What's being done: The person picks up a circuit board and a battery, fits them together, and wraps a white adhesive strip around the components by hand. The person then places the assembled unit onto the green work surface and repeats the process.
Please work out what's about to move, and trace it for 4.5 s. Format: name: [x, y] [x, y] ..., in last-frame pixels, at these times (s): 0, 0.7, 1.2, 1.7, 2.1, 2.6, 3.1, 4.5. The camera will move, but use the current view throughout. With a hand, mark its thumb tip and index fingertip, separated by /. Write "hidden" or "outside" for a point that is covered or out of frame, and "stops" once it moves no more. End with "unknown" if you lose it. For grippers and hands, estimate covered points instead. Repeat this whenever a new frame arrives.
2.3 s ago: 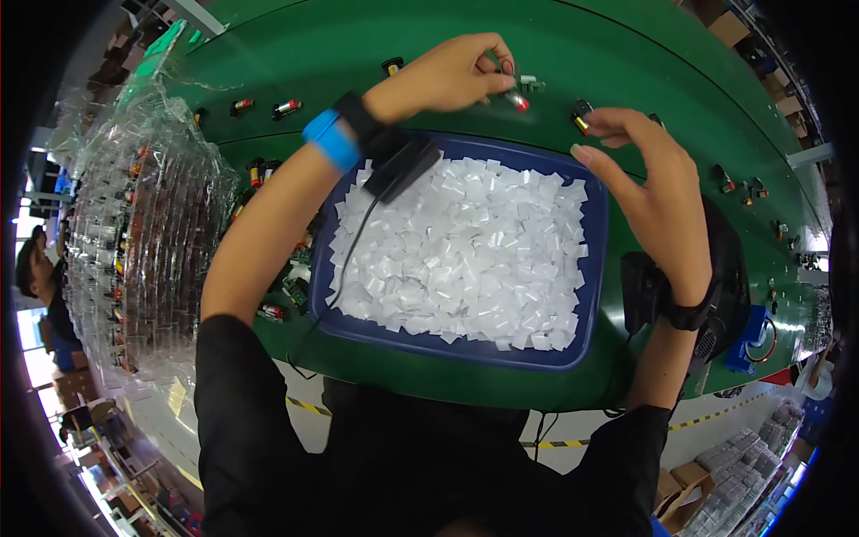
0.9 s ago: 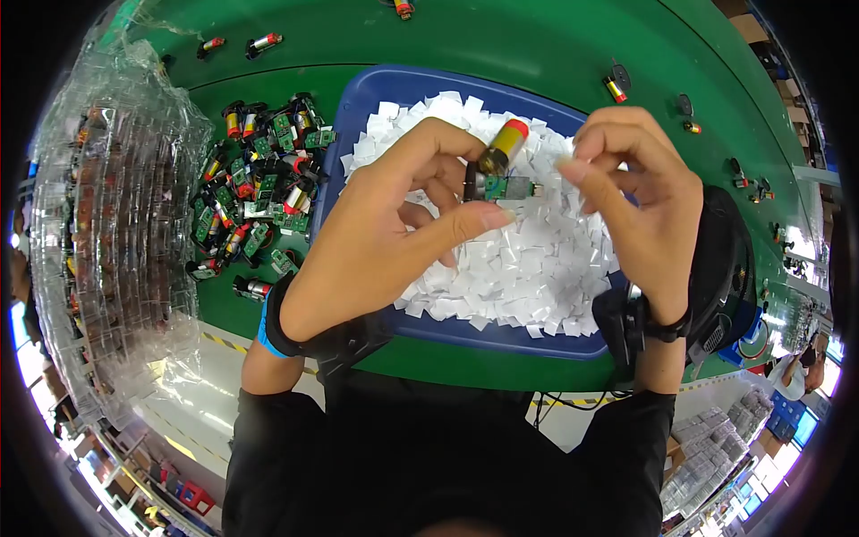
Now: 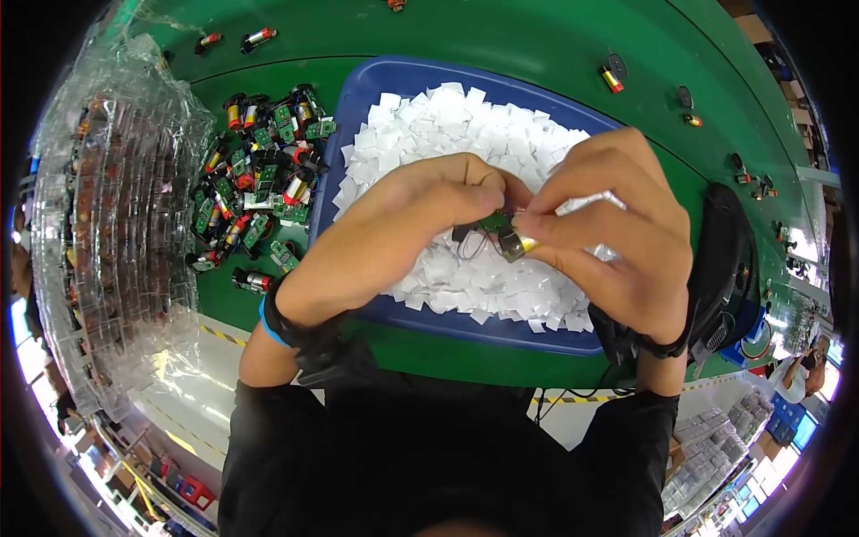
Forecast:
circuit board with battery: [502, 231] [483, 239] [491, 205] [506, 198] [517, 183] [517, 193] [513, 22] [430, 13]
circuit board with battery: [612, 74] [612, 74] [612, 74] [612, 74] [612, 74] [612, 74] [612, 74] [519, 167]
left hand: [497, 188]/[512, 209] [489, 187]/[505, 181] [487, 225]/[520, 188] [507, 236]/[523, 180] [507, 216]/[514, 149] [504, 212]/[506, 154] [535, 36]/[506, 33] [510, 224]/[525, 176]
right hand: [534, 252]/[539, 222] [523, 250]/[523, 232] [538, 227]/[542, 216] [542, 209]/[547, 201] [527, 236]/[545, 196] [534, 214]/[517, 191] [573, 185]/[594, 148] [580, 208]/[592, 196]

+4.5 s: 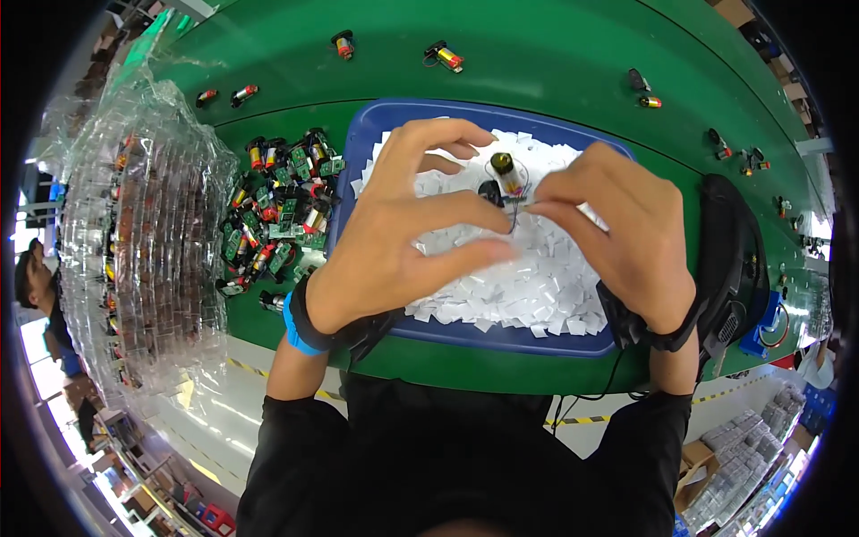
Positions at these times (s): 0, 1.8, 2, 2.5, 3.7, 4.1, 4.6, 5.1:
circuit board with battery: [503, 183] [498, 188] [506, 205] [496, 222] [488, 236] [495, 239] [491, 233] [493, 223]
left hand: [492, 230]/[495, 185] [491, 220]/[485, 191] [495, 226]/[493, 201] [480, 222]/[482, 201] [483, 214]/[493, 206] [490, 209]/[504, 213] [474, 203]/[503, 208] [486, 258]/[500, 218]
right hand: [552, 208]/[559, 194] [559, 173]/[559, 159] [553, 169]/[551, 150] [521, 234]/[522, 200] [522, 257]/[516, 234] [510, 254]/[524, 235] [514, 249]/[518, 232] [537, 233]/[533, 220]

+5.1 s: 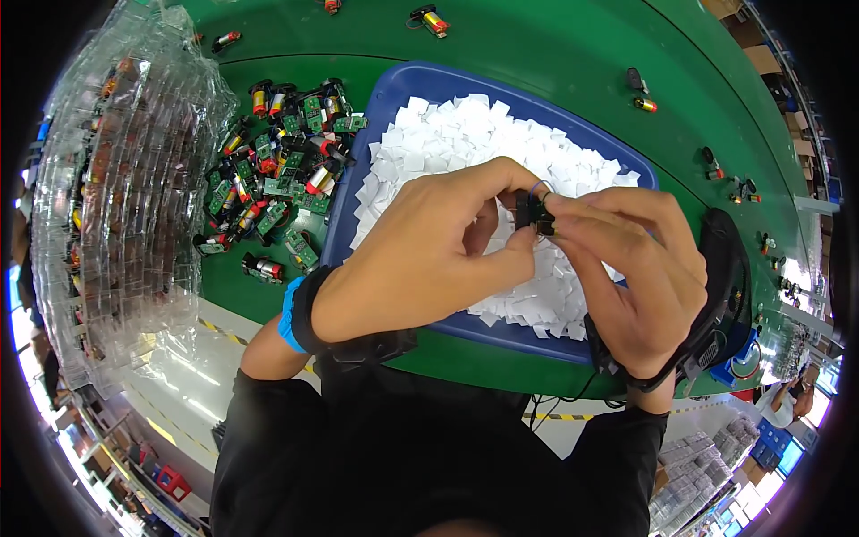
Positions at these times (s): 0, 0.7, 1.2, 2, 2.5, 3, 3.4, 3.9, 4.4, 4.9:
circuit board with battery: [536, 213] [521, 185] [517, 206] [529, 214] [508, 160] [539, 181] [530, 188] [524, 227] [521, 216] [492, 87]
left hand: [513, 248]/[533, 208] [543, 215]/[543, 156] [528, 232]/[548, 163] [525, 226]/[558, 182] [535, 181]/[543, 153] [536, 202]/[536, 184] [526, 187]/[535, 191] [550, 239]/[553, 219] [559, 198]/[546, 213] [576, 11]/outside
right hand: [573, 231]/[582, 219] [569, 251]/[596, 211] [559, 236]/[569, 213] [567, 222]/[564, 209] [576, 241]/[603, 228] [563, 229]/[581, 209] [557, 227]/[578, 205] [566, 256]/[588, 204] [558, 256]/[581, 202] [555, 226]/[572, 215]

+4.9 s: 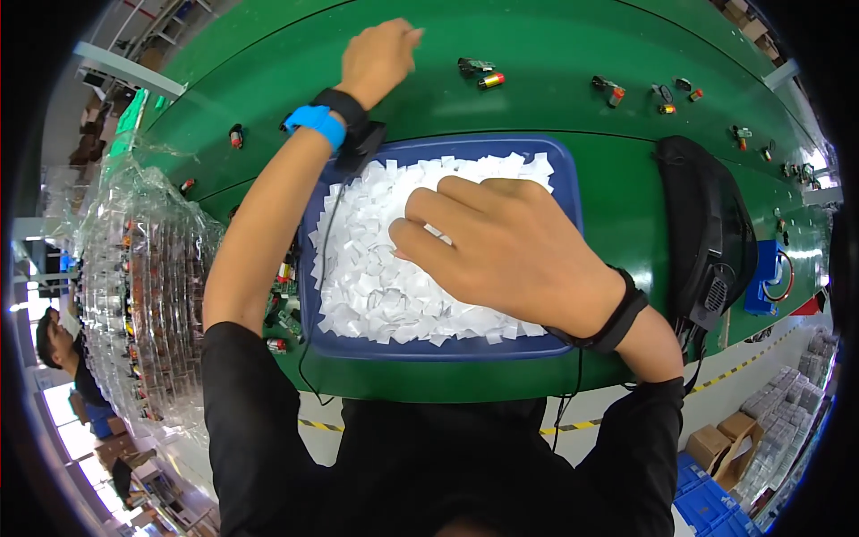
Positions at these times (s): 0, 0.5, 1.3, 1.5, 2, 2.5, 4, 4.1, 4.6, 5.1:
circuit board with battery: [342, 158] [318, 108] stops
circuit board with battery: [482, 74] [463, 74] [389, 209] [383, 219] [391, 215] [402, 228] [397, 244] [397, 244] [406, 246] [404, 249]
white adhesive strip: hidden hidden [417, 211] [411, 229] [425, 209] [439, 192] hidden hidden hidden hidden
left hand: [430, 39]/[398, 46] [467, 68]/[451, 67] [375, 248]/[362, 225] [371, 245]/[383, 225] [399, 247]/[392, 224] [390, 236]/[390, 220] [379, 250]/[405, 211] [379, 251]/[408, 212] [407, 264]/[414, 224] [415, 272]/[418, 224]
right hand: [427, 249]/[427, 235] [478, 166]/[476, 148] [451, 227]/[441, 213] [444, 241]/[426, 225] [441, 238]/[436, 223] [463, 196]/[456, 181] [429, 269]/[406, 259] [433, 259]/[408, 253] [439, 243]/[417, 238] [429, 250]/[411, 243]

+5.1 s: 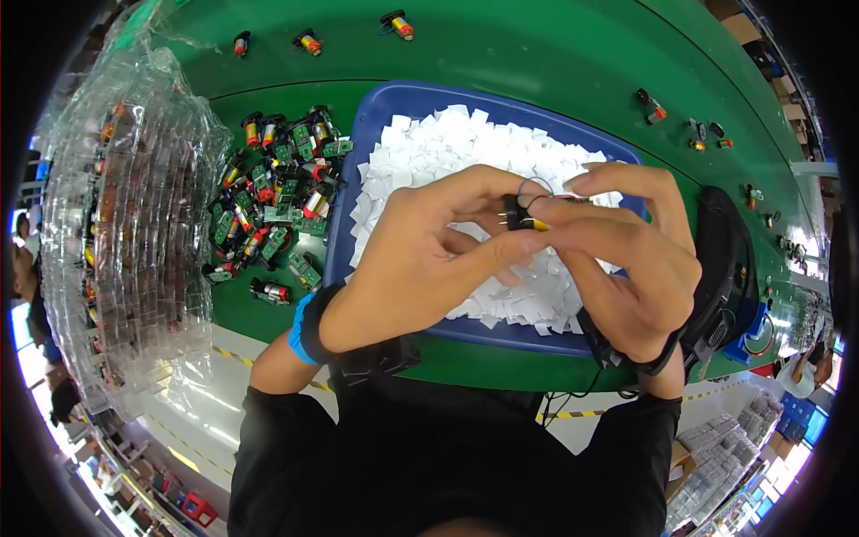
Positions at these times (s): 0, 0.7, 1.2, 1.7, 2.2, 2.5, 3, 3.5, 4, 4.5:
circuit board with battery: [529, 215] [540, 201] [542, 211] [541, 206] [540, 171] [539, 178] [544, 209] [541, 195] [406, 32] [404, 22]
left hand: [533, 244]/[539, 191] [515, 230]/[522, 166] [522, 251]/[528, 183] [507, 224]/[519, 167] [508, 190]/[518, 171] [505, 195]/[508, 186] [492, 184]/[514, 203] [533, 185]/[535, 185] [393, 43]/[381, 36] [320, 204]/[305, 186]
right hand: [556, 224]/[569, 215] [545, 230]/[555, 214] [548, 231]/[562, 244] [540, 219]/[550, 238] [541, 221]/[559, 202] [541, 218]/[549, 203] [549, 241]/[571, 181] [545, 210]/[567, 176] [563, 185]/[576, 150] [564, 189]/[577, 166]

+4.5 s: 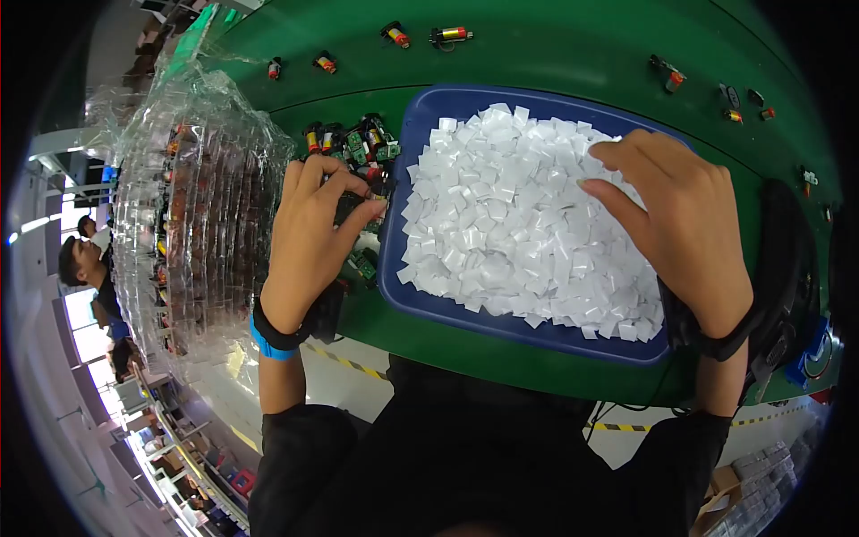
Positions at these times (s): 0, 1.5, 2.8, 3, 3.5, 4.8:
circuit board with battery: [352, 205] [567, 137] [544, 161] [545, 154] [559, 177] [558, 194]
white adhesive strip: hidden hidden [561, 181] [613, 141] hidden hidden
left hand: [376, 205]/[360, 189] [546, 188]/[530, 156] [521, 158]/[550, 211] [530, 173]/[554, 205] [544, 184]/[551, 180] [543, 199]/[564, 174]
right hand: [605, 186]/[616, 160] [590, 173]/[589, 138] [584, 197]/[587, 181] [614, 170]/[619, 142] [592, 193]/[601, 154] [599, 219]/[593, 201]

